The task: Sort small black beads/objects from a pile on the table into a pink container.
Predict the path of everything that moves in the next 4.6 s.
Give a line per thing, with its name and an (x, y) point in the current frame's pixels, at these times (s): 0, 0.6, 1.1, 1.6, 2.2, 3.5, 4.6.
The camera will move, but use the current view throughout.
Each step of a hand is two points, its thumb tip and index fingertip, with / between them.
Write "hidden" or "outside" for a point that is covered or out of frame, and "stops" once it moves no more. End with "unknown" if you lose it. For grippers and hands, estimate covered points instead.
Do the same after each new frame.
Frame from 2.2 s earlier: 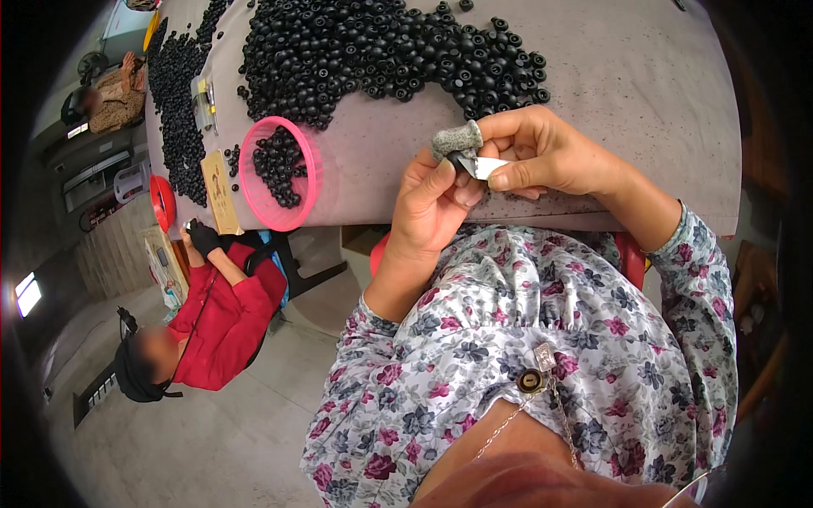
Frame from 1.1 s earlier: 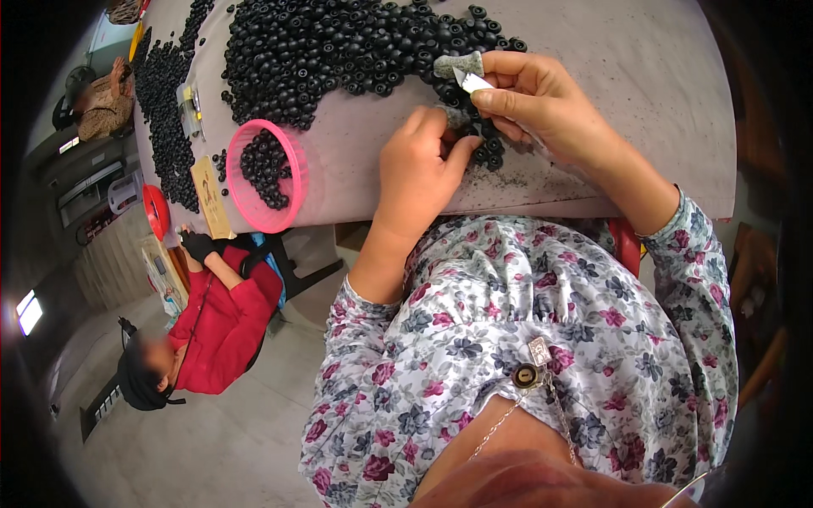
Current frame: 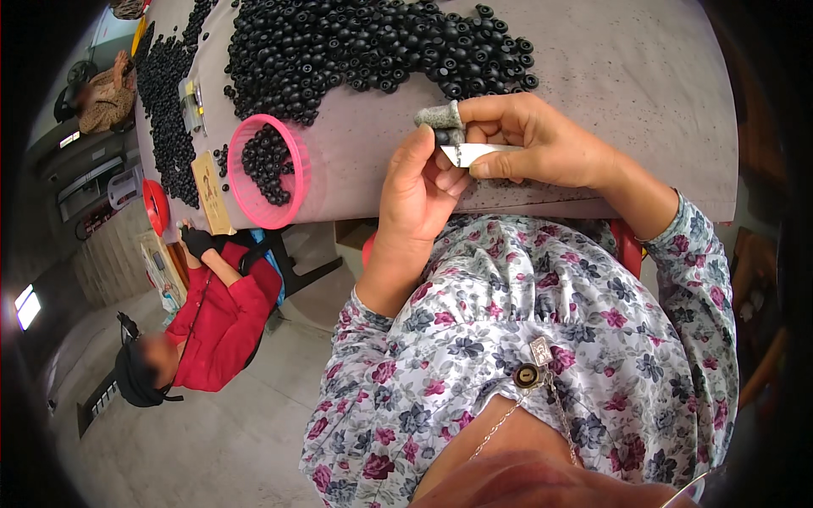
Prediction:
black round bead: (442, 136) (441, 134) (442, 143) (445, 147) (443, 148) (446, 153) (451, 157)
left hand: (417, 125)/(440, 144) (414, 130)/(437, 145) (416, 137)/(450, 140) (422, 139)/(458, 137) (421, 146)/(453, 135) (424, 150)/(457, 139) (436, 154)/(461, 138)
right hand: (471, 170)/(432, 127) (473, 166)/(435, 128) (479, 167)/(438, 136) (476, 167)/(443, 146) (477, 178)/(442, 146) (481, 181)/(444, 149) (484, 178)/(451, 152)

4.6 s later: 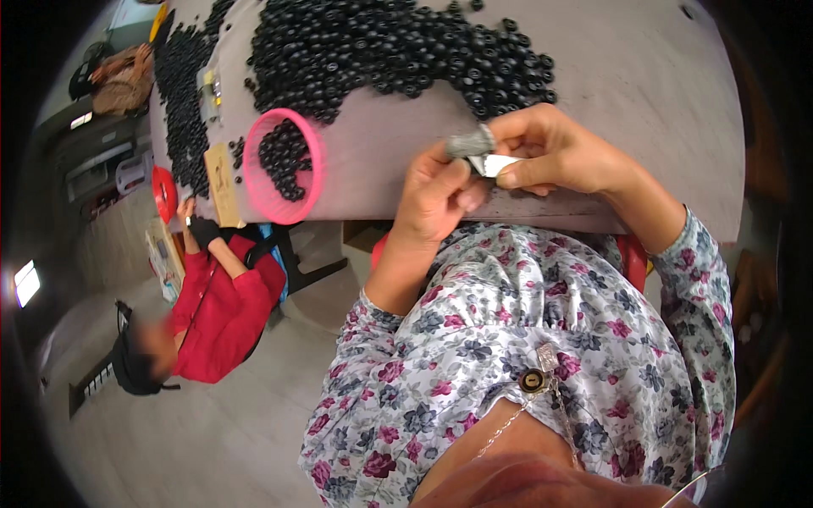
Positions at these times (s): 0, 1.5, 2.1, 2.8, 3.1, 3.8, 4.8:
small knife with white handle: (497, 165) (500, 139) (497, 169) (497, 170) (497, 169) (501, 139) (505, 108)
black round bead: hidden (463, 149) (467, 153) (468, 159) (470, 163) (469, 159) hidden
left hand: (459, 159)/(483, 145) (465, 157)/(464, 139) (448, 153)/(472, 148) (447, 158)/(474, 153) (451, 162)/(475, 152) (452, 160)/(469, 162) (536, 193)/(526, 182)
right hand: (504, 186)/(473, 158) (500, 152)/(473, 129) (496, 182)/(463, 147) (499, 184)/(466, 159) (498, 183)/(475, 170) (502, 150)/(480, 142) (500, 116)/(502, 127)

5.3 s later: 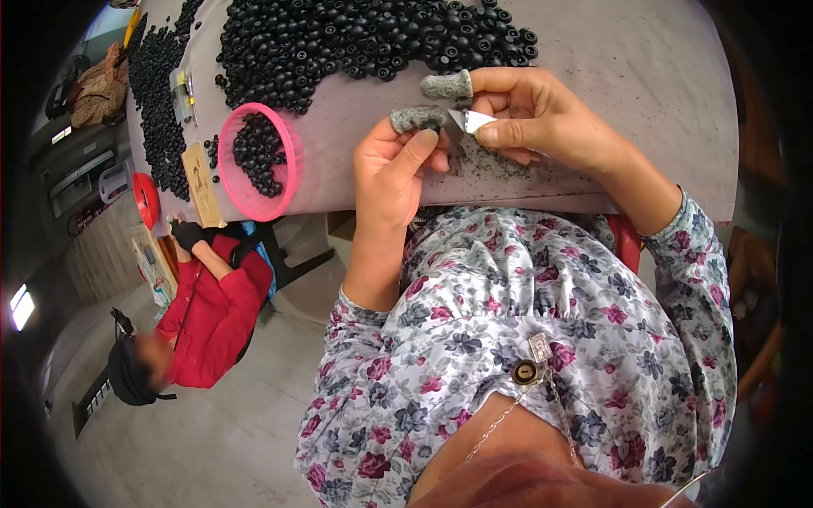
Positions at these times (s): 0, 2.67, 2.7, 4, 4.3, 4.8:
small knife with white handle: (476, 122) (477, 148) (477, 148) (483, 153) (483, 123) (494, 66)
black round bead: (432, 127) (448, 141) (448, 141) (455, 150) (385, 143) hidden
left hand: (427, 130)/(431, 123) (427, 136)/(452, 134) (427, 137)/(451, 134) (440, 148)/(460, 139) (342, 146)/(383, 148) (453, 132)/(441, 133)
right hand: (480, 140)/(437, 94) (480, 162)/(445, 138) (480, 164)/(443, 138) (489, 169)/(450, 143) (484, 139)/(451, 123) (499, 73)/(474, 65)

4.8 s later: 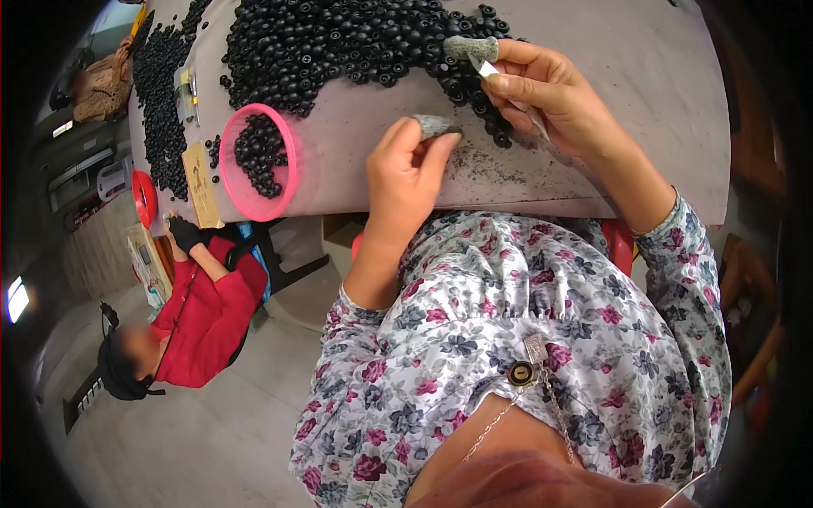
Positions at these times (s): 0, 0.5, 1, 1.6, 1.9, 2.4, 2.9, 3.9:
small knife with white handle: (489, 72) (486, 74) (484, 74) (481, 79) (479, 80) (474, 106) (469, 149) (469, 147)
black round bead: hidden hidden hidden (470, 133) (470, 134) (424, 127) (428, 124) (439, 135)
left hand: (449, 137)/(438, 138) (482, 137)/(472, 130) (483, 136)/(473, 127) (470, 147)/(457, 135) (472, 139)/(453, 127) (421, 126)/(423, 125) (403, 119)/(428, 111) (416, 134)/(441, 126)
right hand: (494, 79)/(470, 72) (486, 77)/(464, 73) (485, 80)/(467, 77) (480, 88)/(458, 76) (478, 90)/(452, 73) (477, 121)/(444, 90) (468, 164)/(431, 112) (469, 164)/(437, 122)

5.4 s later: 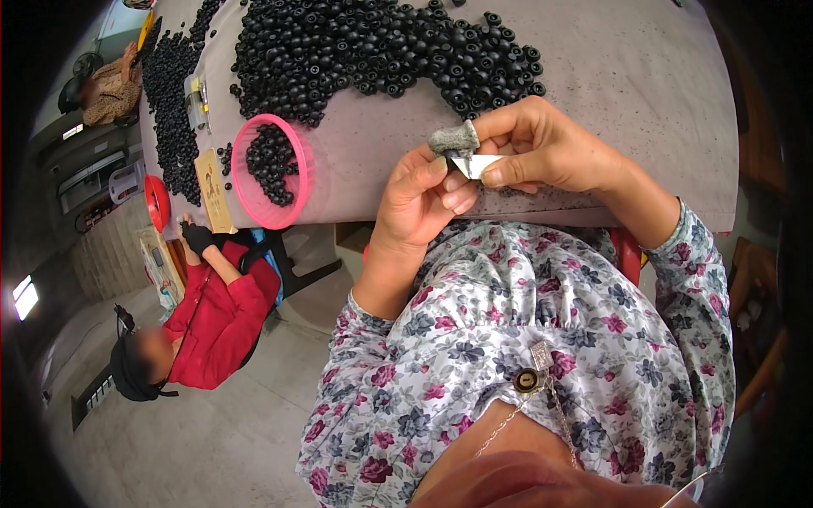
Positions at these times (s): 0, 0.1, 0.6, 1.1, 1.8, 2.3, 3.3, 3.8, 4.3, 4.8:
small knife with white handle: (480, 166) (480, 166) (482, 169) (481, 169) (491, 90) (486, 99) (482, 161) stops
black round bead: (513, 168) (513, 168) (513, 168) (513, 168) (513, 168) (499, 166) (444, 135) (445, 145) (446, 148) (450, 151)
left hand: (430, 161)/(467, 152) (429, 159)/(466, 151) (432, 167)/(462, 152) (437, 171)/(464, 152) (501, 176)/(484, 161) (499, 175)/(483, 166) (419, 138)/(442, 128) (418, 138)/(451, 138) (421, 144)/(446, 160) (426, 147)/(452, 150)
right hand: (485, 180)/(458, 163) (484, 178)/(459, 163) (487, 185)/(456, 163) (487, 188)/(454, 161) (492, 98)/(473, 91) (487, 111)/(478, 112) (482, 179)/(441, 122) (481, 177)/(443, 133) (480, 179)/(451, 154) (483, 174)/(459, 159)

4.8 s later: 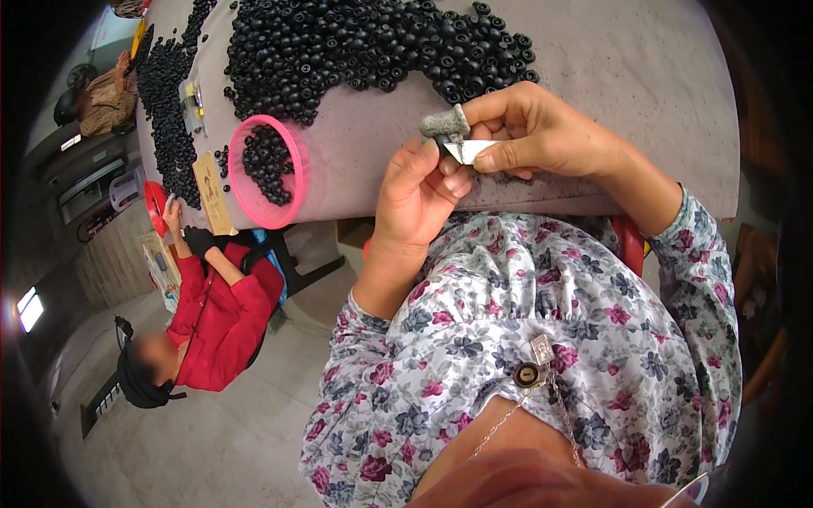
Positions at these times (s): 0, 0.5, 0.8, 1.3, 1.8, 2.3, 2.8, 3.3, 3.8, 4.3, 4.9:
small knife with white handle: (474, 151) (474, 143) (471, 137) (484, 72) (484, 59) (472, 79) (476, 144) (479, 154) (485, 163) (491, 169) (486, 171)
black round bead: (527, 144) (527, 144) (527, 144) (527, 144) (533, 146) (413, 128) (435, 138) (446, 143) (453, 159) (464, 162) (462, 165)
left hand: (419, 141)/(445, 142) (420, 136)/(448, 139) (426, 136)/(454, 137) (388, 142)/(397, 124) (529, 157)/(515, 145) (397, 134)/(410, 127) (417, 139)/(436, 140) (428, 140)/(446, 148) (434, 154)/(454, 166) (446, 157)/(465, 167) (444, 166)/(468, 161)
right hand: (477, 165)/(453, 151) (476, 158)/(445, 137) (475, 157)/(444, 136) (482, 84)/(462, 72) (485, 68)/(452, 44) (471, 89)/(436, 63) (478, 161)/(439, 112) (482, 169)/(442, 125) (487, 180)/(449, 146) (491, 185)/(456, 150) (490, 183)/(455, 159)

